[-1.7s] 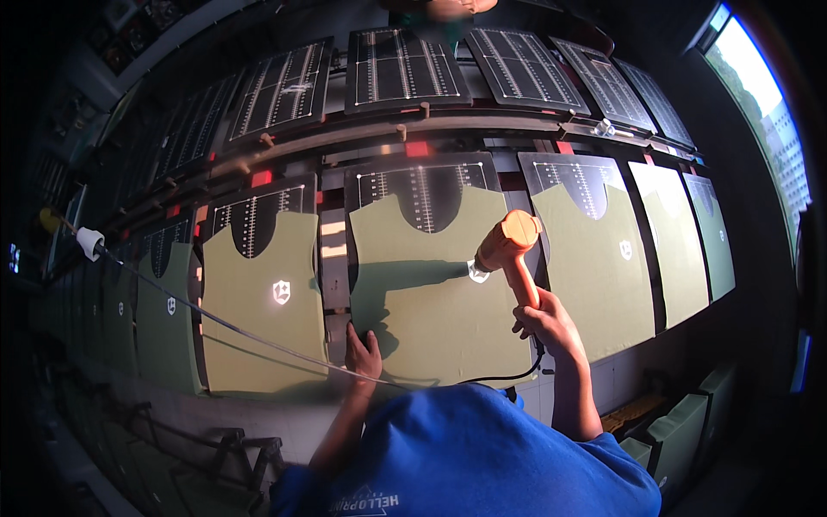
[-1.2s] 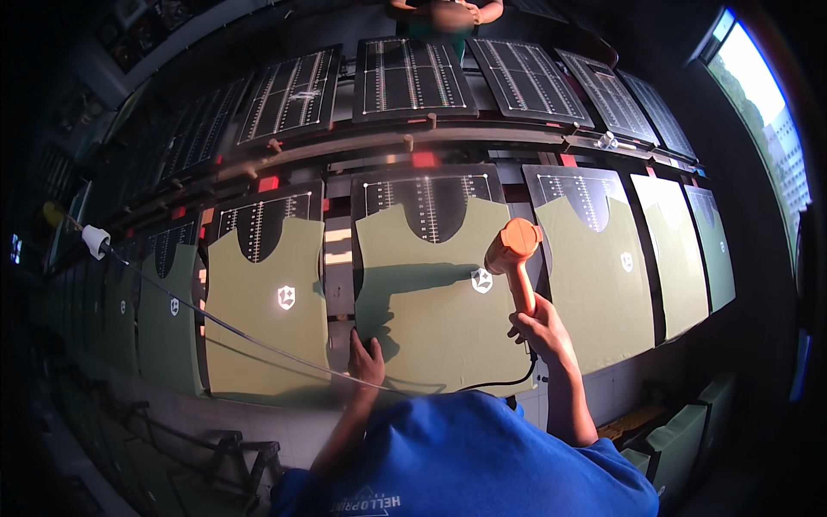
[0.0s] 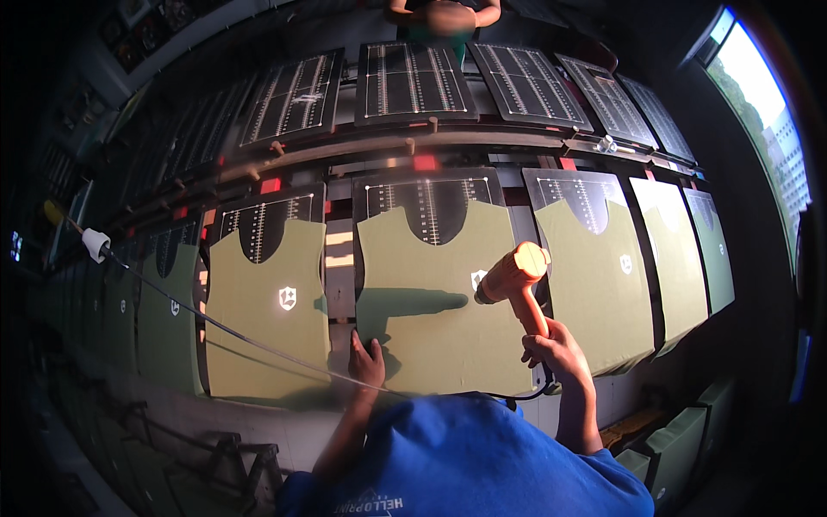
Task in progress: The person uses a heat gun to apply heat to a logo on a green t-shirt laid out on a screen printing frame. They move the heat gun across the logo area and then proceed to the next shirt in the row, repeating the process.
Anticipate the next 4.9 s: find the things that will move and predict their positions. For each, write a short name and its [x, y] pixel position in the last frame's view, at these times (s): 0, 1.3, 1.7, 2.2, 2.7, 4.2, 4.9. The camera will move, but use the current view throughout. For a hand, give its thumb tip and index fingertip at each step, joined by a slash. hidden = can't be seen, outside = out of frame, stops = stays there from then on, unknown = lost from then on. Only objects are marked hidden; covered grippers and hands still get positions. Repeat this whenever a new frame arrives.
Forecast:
orange heat gun: [516, 277] [607, 342] [574, 334] [523, 368] [590, 421] [720, 289] [712, 273]
black power cord: [278, 354] [256, 343] [241, 350] [477, 434] [480, 374] [280, 420] [366, 443]
left hand: [375, 340]/[353, 329] [368, 344]/[347, 333] [383, 404]/[391, 387] [457, 431]/[463, 426] [493, 347]/[480, 356] [326, 453]/[345, 450] [424, 461]/[427, 458]
right hand: [527, 339]/[522, 325] [577, 393]/[554, 369] [561, 405]/[540, 368] [526, 420]/[538, 377] [578, 435]/[586, 427] [656, 316]/[646, 306] [687, 304]/[674, 294]

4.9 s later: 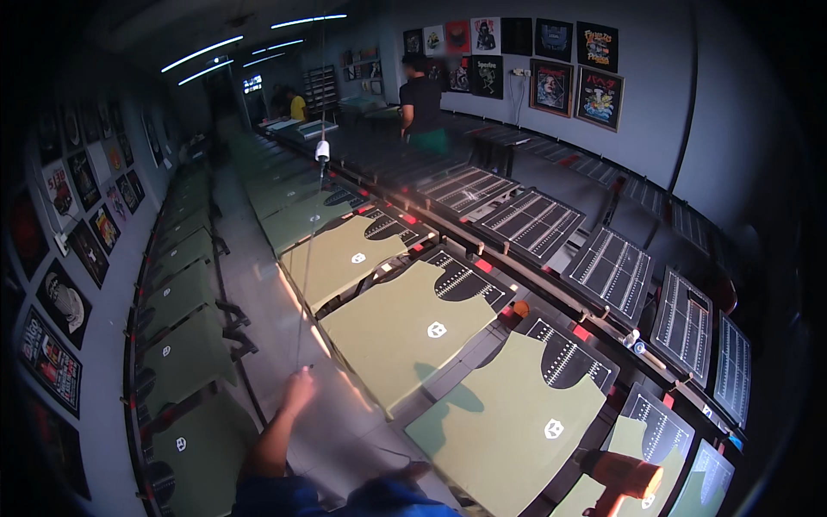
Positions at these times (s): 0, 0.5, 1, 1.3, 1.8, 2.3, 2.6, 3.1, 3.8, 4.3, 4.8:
orange heat gun: [620, 477] [561, 432] [585, 404] [585, 407] [583, 408] [573, 418] [577, 423] stops
black power cord: [302, 323] [343, 314] [354, 339] [354, 341] [352, 334] [365, 334] [366, 343] [432, 333] [433, 312] [427, 315] [426, 314]
left hand: [303, 371]/[305, 381] [362, 365]/[366, 376] [375, 368]/[373, 375] [369, 369]/[366, 373] [370, 369]/[368, 373] [379, 370]/[377, 377] [384, 373]/[387, 385] [445, 366]/[444, 367] [449, 358]/[445, 337] [447, 359]/[442, 339] [440, 355]/[438, 336]
right hand: [555, 473]/[555, 461] [543, 465]/[541, 455] [573, 441]/[570, 449] [568, 442]/[564, 446] [564, 443]/[562, 445] [564, 452]/[563, 451] [562, 456]/[562, 456] [561, 467]/[564, 458] [566, 459]/[568, 453] [560, 461]/[563, 456] [558, 457]/[557, 456]

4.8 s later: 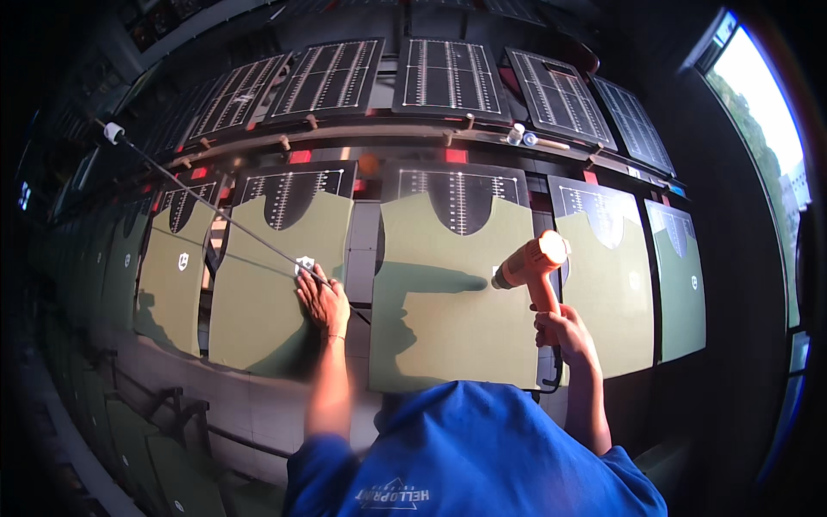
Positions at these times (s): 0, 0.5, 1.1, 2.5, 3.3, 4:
orange heat gun: [534, 262] [541, 273] [537, 257] [679, 276] [665, 264] [663, 274]
black power cord: [284, 256] [287, 264] [282, 268] [448, 406] [423, 357] [426, 358]
left hand: [331, 282]/[313, 265] [330, 281]/[313, 264] [327, 286]/[310, 268] [486, 400]/[493, 388] [456, 359]/[457, 362] [456, 359]/[459, 363]
right hand: [540, 316]/[534, 309] [541, 328]/[537, 322] [538, 309]/[533, 303] [680, 315]/[674, 314] [668, 300]/[665, 303] [668, 313]/[663, 311]

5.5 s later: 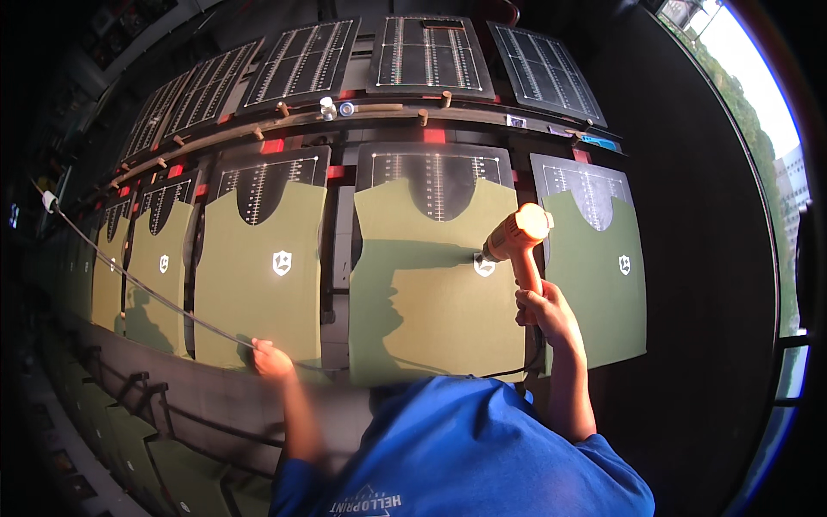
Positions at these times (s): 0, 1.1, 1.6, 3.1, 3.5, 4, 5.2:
orange heat gun: [518, 237] [655, 256] [657, 246] [665, 261] [664, 253] [659, 246] outside
black power cord: [230, 336] [231, 451] [344, 496] [459, 464] [443, 452] [443, 455] hidden
left hand: [254, 339]/[270, 344] [239, 442]/[247, 442] [293, 491]/[299, 477] [425, 464]/[423, 436] [404, 453]/[400, 428] [405, 448]/[403, 425] unknown
right hand: [520, 294]/[518, 287] [646, 293]/[643, 297] [657, 285]/[654, 289] [668, 302]/[663, 300] [667, 293]/[660, 291] [664, 286]/[659, 286] outside

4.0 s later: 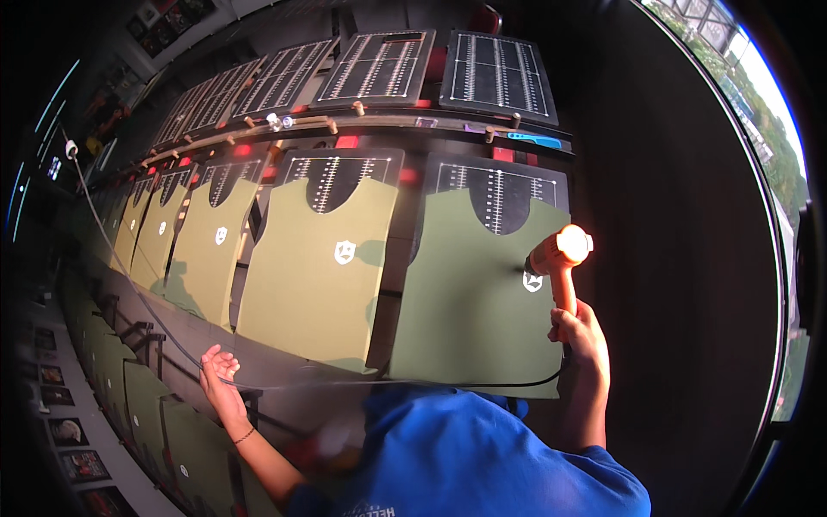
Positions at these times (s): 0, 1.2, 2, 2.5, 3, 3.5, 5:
orange heat gun: [560, 255] outside outside outside stops
black power cord: [239, 385] outside outside outside outside stops
right hand: [559, 309]/[559, 309] [254, 512]/[262, 511] outside stops

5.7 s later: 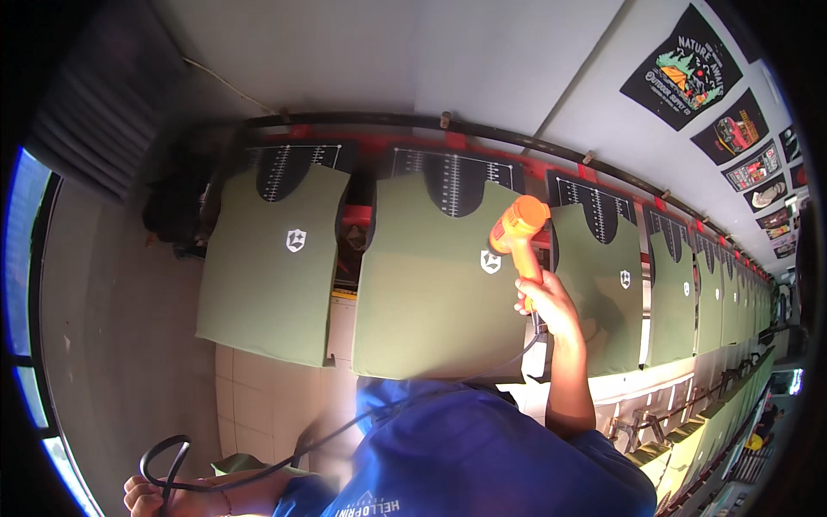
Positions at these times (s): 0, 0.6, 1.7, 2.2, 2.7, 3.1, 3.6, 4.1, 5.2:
orange heat gun: [518, 230] [515, 229] [527, 249] [529, 236] [513, 228] [518, 235] [659, 264] [655, 261] [658, 268]
black power cord: [297, 454] [326, 439] [327, 433] [326, 426] [318, 414] [350, 409] [522, 436] [574, 431] [575, 411]
left hand: [116, 470]/[131, 479] [146, 487]/[164, 495] [149, 482]/[166, 490] [146, 473]/[161, 479] [138, 450]/[160, 461] [168, 469]/[177, 453] outside outside [539, 499]/[541, 511]
right hand: [519, 280]/[522, 281] [520, 283]/[521, 284] [535, 303]/[536, 304] [535, 291]/[537, 294] [523, 280]/[525, 284] [533, 290]/[533, 289] [654, 300]/[652, 302] [653, 299]/[651, 302] [655, 305]/[653, 307]

